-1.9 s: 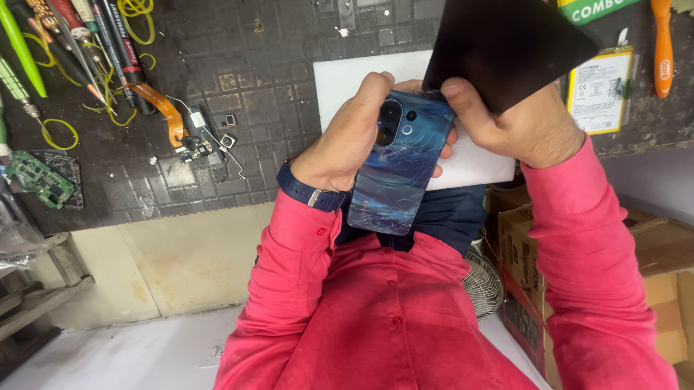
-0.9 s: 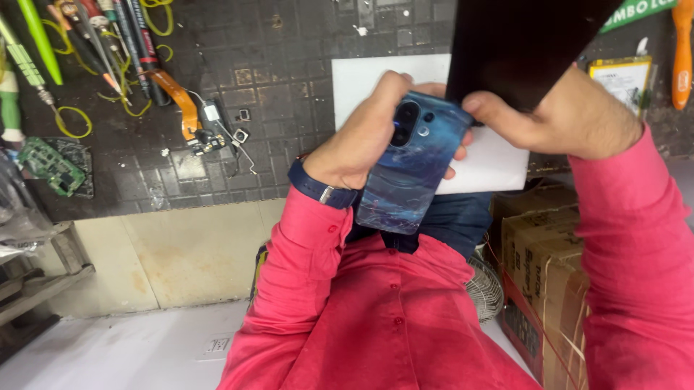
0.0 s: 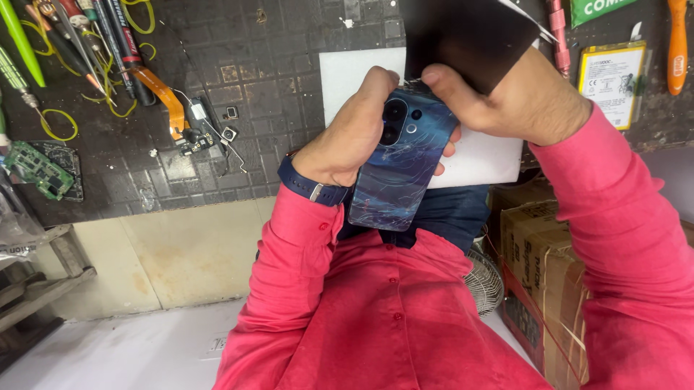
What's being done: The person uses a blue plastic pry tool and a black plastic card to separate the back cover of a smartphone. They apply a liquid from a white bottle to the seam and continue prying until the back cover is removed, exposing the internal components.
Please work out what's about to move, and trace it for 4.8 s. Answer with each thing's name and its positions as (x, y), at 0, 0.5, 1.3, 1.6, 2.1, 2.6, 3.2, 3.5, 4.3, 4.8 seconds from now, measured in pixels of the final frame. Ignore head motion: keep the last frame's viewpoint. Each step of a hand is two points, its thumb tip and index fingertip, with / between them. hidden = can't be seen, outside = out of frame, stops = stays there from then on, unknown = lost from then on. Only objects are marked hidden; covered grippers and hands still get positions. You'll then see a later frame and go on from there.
smartphone body: (400, 158) (403, 160) (400, 145) (388, 124) (384, 125) (379, 115) (374, 105) (379, 113) (510, 95) (517, 101)
blue phone back cover: (400, 158) (403, 160) (400, 145) (388, 124) (384, 125) (379, 115) (374, 105) (379, 113) (505, 109) (504, 110)
black plastic card: (466, 32) (481, 35) (505, 61) (464, 69) (520, 91) (510, 96) (513, 167) (560, 146) (693, 125) (620, 109)
left hand: (395, 70)/(449, 119) (400, 68)/(456, 120) (366, 60)/(432, 75) (334, 43)/(378, 57) (335, 45)/(424, 42) (319, 45)/(398, 31) (289, 52)/(360, 15) (282, 81)/(331, 31) (348, 108)/(386, 80) (491, 126)/(466, 81)
right hand: (428, 76)/(450, 76) (432, 84)/(446, 75) (454, 129)/(443, 106) (442, 174)/(447, 168) (448, 181)/(437, 154) (454, 184)/(446, 161) (415, 188)/(410, 200) (467, 192)/(466, 171) (593, 133)/(676, 95) (535, 113)/(616, 101)

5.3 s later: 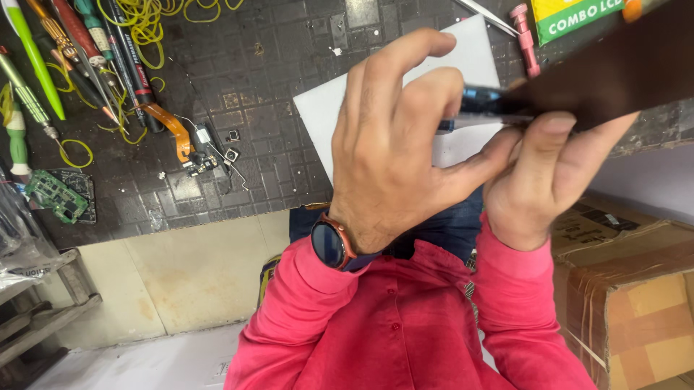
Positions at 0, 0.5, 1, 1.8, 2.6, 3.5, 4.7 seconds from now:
smartphone body: (485, 105) (465, 93) (467, 87) (392, 74) (394, 82) (402, 70) (403, 69)
blue phone back cover: (477, 119) (497, 113) (457, 116) (382, 102) (380, 110) (380, 94) (379, 93)
black plastic card: (618, 70) (604, 86) (603, 109) (514, 146) (507, 168) (569, 183) (520, 174)
left hand: (492, 128)/(447, 96) (477, 135)/(477, 92) (502, 105)/(452, 82) (413, 96)/(372, 66) (407, 108)/(365, 82) (426, 103)/(326, 50) (420, 100)/(352, 46)
right hand: (556, 125)/(599, 75) (517, 113)/(536, 89) (512, 117)/(526, 103) (459, 133)/(509, 138) (446, 145)/(501, 153) (437, 135)/(454, 126) (428, 152)/(443, 140)

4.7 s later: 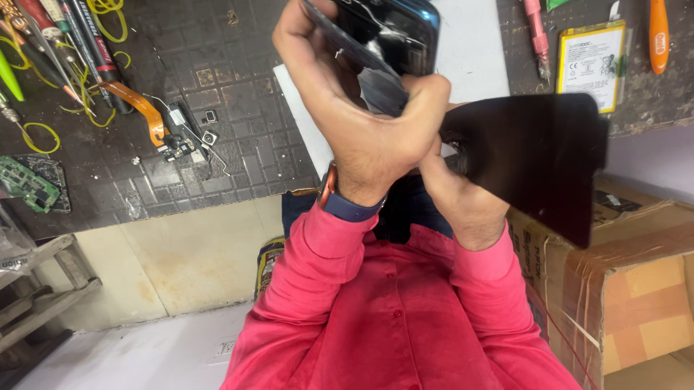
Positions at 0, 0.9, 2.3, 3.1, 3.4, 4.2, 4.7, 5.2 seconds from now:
smartphone body: (396, 35) (369, 87) (378, 81) (473, 74) (482, 58) (515, 70) (403, 106) (347, 112)
blue phone back cover: (367, 65) (335, 122) (371, 126) (426, 106) (461, 112) (498, 122) (385, 124) (342, 129)
black plastic card: (529, 157) (593, 230) (549, 123) outside stops
left hand: (415, 72)/(331, 7) (413, 121)/(322, 71) (449, 136)/(348, 87) (472, 127)/(399, 56) (483, 125)/(421, 55) (372, 147)/(303, 60) (391, 126)/(348, 44) (371, 124)/outside
right hand: (426, 131)/(443, 117) (460, 158)/(481, 149) (432, 151)/(466, 130) (530, 78)/(592, 40) (454, 126)/(511, 101) (549, 109)/(554, 108) (401, 174)/(431, 150) (374, 165)/(379, 169)

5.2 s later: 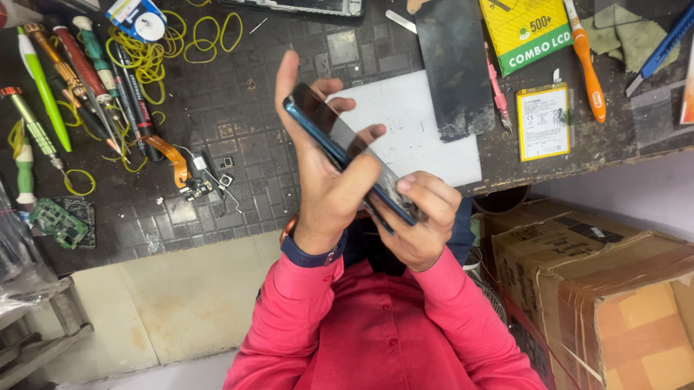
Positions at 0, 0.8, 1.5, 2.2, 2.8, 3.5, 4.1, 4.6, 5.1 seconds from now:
smartphone body: (349, 152) (361, 144) (345, 133) (349, 133) (359, 119) (397, 120) (415, 136) (414, 137) (405, 139)
blue phone back cover: (345, 165) (353, 149) (341, 139) (343, 138) (352, 130) (388, 141) (412, 153) (409, 157) (401, 161)
black plastic card: (455, 65) (455, 65) (455, 65) (440, 62) (549, 147) (516, 207) (522, 201) (525, 209) (513, 244)
left hand: (369, 159)/(292, 68) (363, 153)/(314, 59) (359, 157)/(307, 78) (376, 155)/(321, 75) (393, 151)/(334, 70) (427, 162)/(379, 85) (454, 176)/(390, 94) (442, 170)/(394, 99) (459, 167)/(392, 104)
right hand: (370, 198)/(374, 197) (374, 191)/(376, 183) (393, 198)/(379, 180) (432, 124)/(482, 84) (498, 163)/(552, 143) (414, 170)/(452, 162) (437, 165)/(452, 158) (428, 149)/(449, 165) (405, 134)/(437, 157)

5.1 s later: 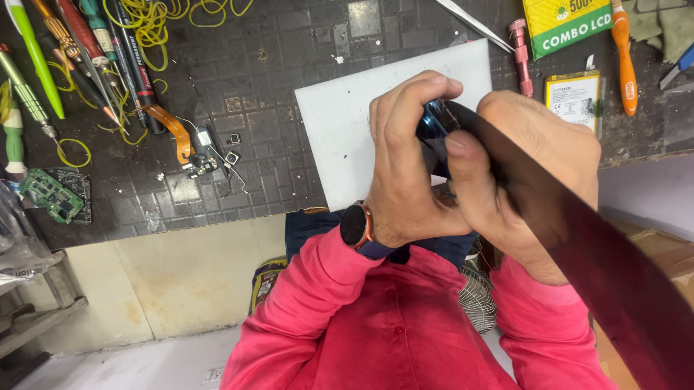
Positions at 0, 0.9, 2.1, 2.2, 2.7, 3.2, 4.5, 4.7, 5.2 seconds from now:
smartphone body: (439, 121) (434, 115) (398, 107) (394, 98) (426, 93) (473, 95) (445, 97) (441, 99) (420, 106)
blue phone back cover: (433, 146) (434, 141) (374, 117) (372, 110) (369, 99) (373, 110) (361, 108) (352, 110) (314, 121)
black plastic card: (580, 249) (572, 102) (591, 11) stops
left hand: (492, 156)/(434, 81) (484, 128)/(421, 55) (386, 114)/(348, 45) (383, 112)/(345, 40) (386, 112)/(351, 26) (361, 79)/(373, 66) (346, 90)/(362, 77) (335, 94)/(352, 79) (297, 104)/(316, 101)
right hand: (446, 117)/(475, 144) (475, 123)/(492, 67) (423, 148)/(467, 91) (403, 156)/(430, 101) (440, 135)/(440, 120) (486, 134)/(469, 110) (460, 129)/(443, 123) (458, 128)/(441, 122) (446, 131)/(432, 127)

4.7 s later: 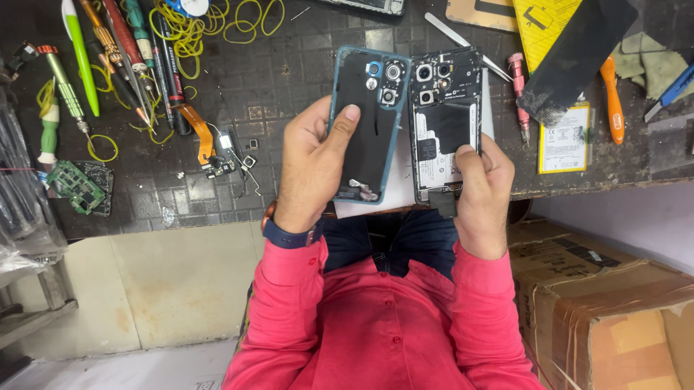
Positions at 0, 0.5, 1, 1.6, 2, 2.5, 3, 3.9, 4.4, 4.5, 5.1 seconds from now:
smartphone body: (447, 121) (427, 126) (419, 127) (462, 118) (460, 118) (458, 119) (460, 118) (459, 120) (455, 120) (453, 124) (453, 125)
blue phone back cover: (367, 125) (331, 132) (310, 136) (246, 47) (233, 38) (219, 70) (325, 114) (331, 115) (332, 112) (331, 114) (263, 92)
left hand: (353, 109)/(368, 97) (318, 115)/(334, 115) (293, 124)/(307, 122) (235, 36)/(239, 20) (221, 23)/outside (167, 37)/(266, 24) (258, 79)/(412, 81) (271, 76)/(419, 83) (271, 78)/(418, 77) (270, 80)/(417, 76) (203, 18)/(251, 4)
right hand: (462, 148)/(446, 142) (450, 151)/(437, 146) (450, 152)/(439, 158) (478, 143)/(460, 132) (476, 142)/(459, 131) (473, 141)/(457, 132) (473, 144)/(459, 136) (472, 138)/(457, 126) (465, 139)/(474, 115) (463, 140)/(471, 120) (464, 139)/(472, 122)

